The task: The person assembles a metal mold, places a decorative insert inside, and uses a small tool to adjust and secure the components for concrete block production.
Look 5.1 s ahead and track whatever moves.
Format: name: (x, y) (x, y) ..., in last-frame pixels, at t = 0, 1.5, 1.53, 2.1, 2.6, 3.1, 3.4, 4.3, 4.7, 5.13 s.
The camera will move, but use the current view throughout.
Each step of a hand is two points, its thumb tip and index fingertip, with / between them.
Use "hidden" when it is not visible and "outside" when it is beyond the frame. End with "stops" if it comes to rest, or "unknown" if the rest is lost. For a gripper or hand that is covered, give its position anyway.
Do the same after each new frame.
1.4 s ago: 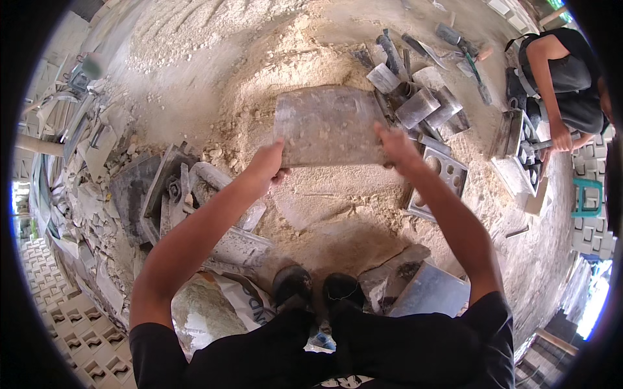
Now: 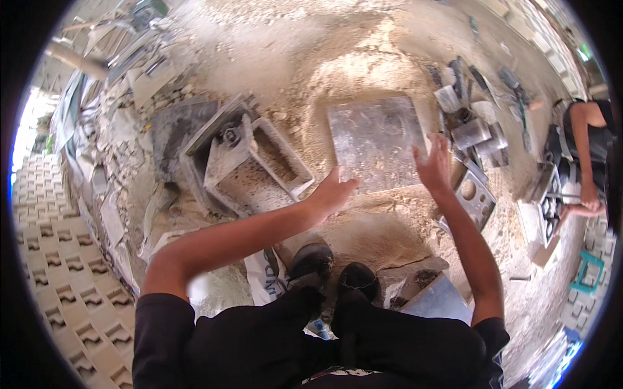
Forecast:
L-shaped metal mold half: (224, 163) (274, 195) (276, 195) (316, 219) (265, 192) (251, 185) (282, 174) (449, 146) (442, 147) (450, 158)
left hand: (357, 177)/(342, 170) (254, 155)/(286, 164) (260, 155)/(290, 164) (320, 179)/(326, 185) (265, 145)/(280, 141) (237, 156)/(253, 147) (261, 127)/(282, 129) (347, 130)/(366, 135) (392, 218)/(399, 193) (359, 176)/(370, 169)
right hand: (416, 149)/(431, 135) (271, 259)/(297, 218) (274, 258)/(302, 218) (411, 75)/(410, 91) (376, 190)/(383, 162) (417, 164)/(437, 166) (424, 145)/(431, 138) (435, 146)/(428, 152) (429, 148)/(422, 153) (433, 150)/(427, 159)

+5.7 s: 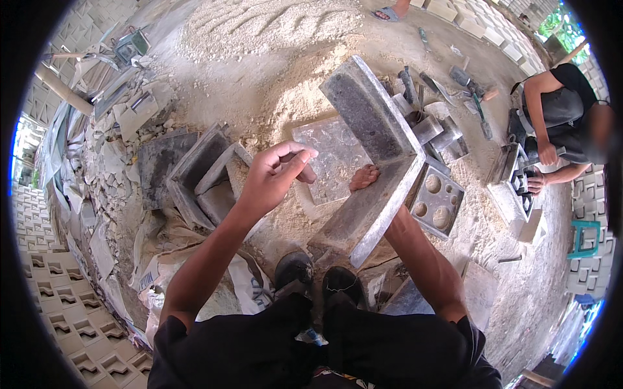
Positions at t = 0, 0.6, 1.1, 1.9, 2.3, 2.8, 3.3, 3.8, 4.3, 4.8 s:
L-shaped metal mold half: (399, 163) (394, 166) (403, 163) (407, 153) (363, 145) (326, 164) (302, 172) (300, 175) (304, 183) (295, 181)
left hand: (307, 156)/(314, 156) (305, 156)/(312, 156) (323, 179)/(330, 181) (343, 204)/(351, 191) (298, 124)/(319, 144) (333, 159)/(327, 151) (303, 158)/(302, 145) (296, 160)/(299, 146) (302, 153)/(287, 142) (298, 119)/(287, 95)
right hand: (381, 160)/(378, 169) (372, 168)/(373, 174) (382, 164)/(376, 174) (399, 150)/(380, 155) (356, 117)/(367, 117) (340, 175)/(342, 171) (378, 158)/(372, 147) (387, 166)/(388, 159) (396, 157)/(397, 154) (372, 163)/(374, 167)

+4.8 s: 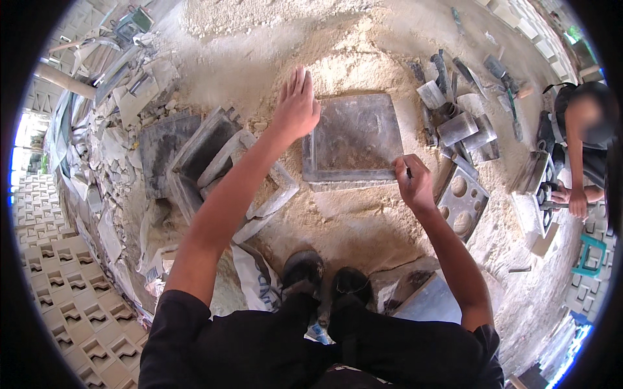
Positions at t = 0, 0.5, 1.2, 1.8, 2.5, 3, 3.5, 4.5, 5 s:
L-shaped metal mold half: (313, 173) (327, 171) (313, 170) stops
L-shaped metal mold half: (181, 172) (181, 172) (187, 170) (119, 154) (381, 127) (442, 191) (436, 200) (400, 87) (414, 58)
left hand: (319, 102)/(308, 74) (324, 180)/(322, 159) (202, 189)/(201, 185) (156, 194)/(147, 177) (325, 155)/(350, 139) (356, 167)/(351, 98) (353, 174)/(351, 151) (238, 92)/(234, 87) (306, 38)/(310, 42)
right hand: (401, 162)/(402, 165) (378, 158)/(381, 153) (247, 141)/(253, 129) (230, 102)/(249, 86) (385, 99)/(406, 84) (436, 168)/(417, 142) (423, 189)/(413, 165) (425, 207)/(435, 190) (439, 141)/(452, 129)

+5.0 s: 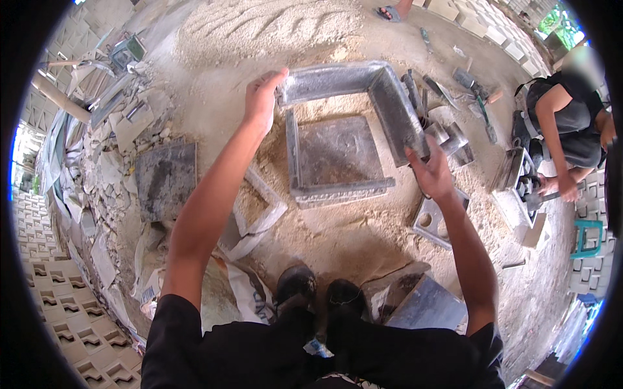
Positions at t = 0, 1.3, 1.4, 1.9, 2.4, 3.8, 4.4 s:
L-shaped metal mold half: (378, 80) (368, 103) stops
left hand: (283, 70)/(288, 74) (285, 103)/(283, 104) (288, 111)/(279, 113) (294, 154)/(290, 149) (296, 149)/(292, 145) (290, 149)/(288, 141) (288, 152)/(286, 140)
right hand: (407, 151)/(419, 139) (385, 158)/(393, 164) (380, 152)/(392, 159) (375, 139)/(388, 146) (399, 148)/(393, 151) (395, 184)/(394, 193) (393, 184)/(401, 179)

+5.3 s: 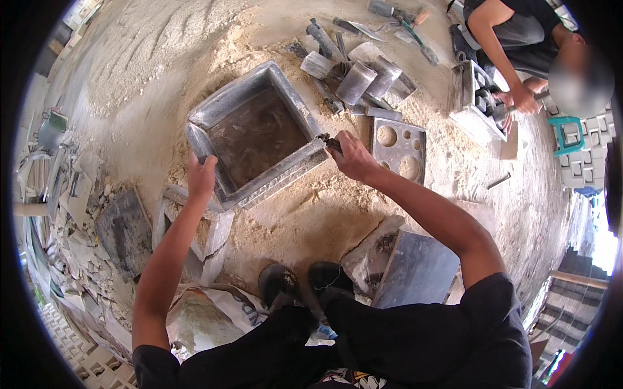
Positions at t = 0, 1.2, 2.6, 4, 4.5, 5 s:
left hand: (213, 157)/(206, 145) (209, 156)/(204, 148) (207, 157)/(202, 150) (213, 153)/(208, 147) (216, 162)/(197, 154) (222, 173)/(194, 158)
right hand: (330, 148)/(338, 138) (321, 147)/(328, 135) (320, 146)/(330, 135) (320, 146)/(332, 136) (334, 123)/(346, 103) (296, 103)/(302, 110)

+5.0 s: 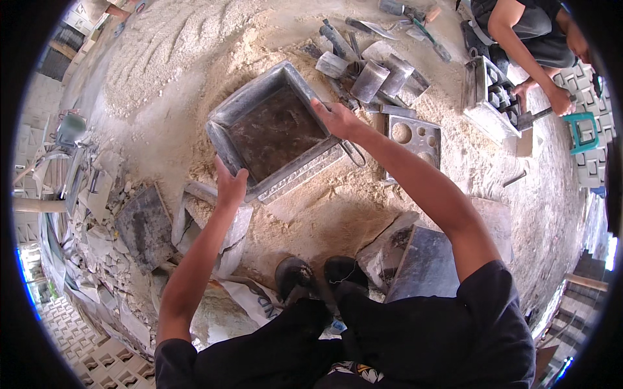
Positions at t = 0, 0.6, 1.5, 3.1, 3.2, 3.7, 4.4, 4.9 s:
L-shaped metal mold half: (252, 190) (267, 196) (269, 188) stops
left hand: (241, 170)/(214, 155) (253, 177)/(227, 168) (243, 149)/(232, 148) (229, 158)/(221, 154) (231, 154)/(227, 155) (232, 165)/(225, 155) (224, 152)/(215, 149) (232, 159)/(232, 157)
right hand: (311, 101)/(318, 108) (308, 103)/(319, 95) stops

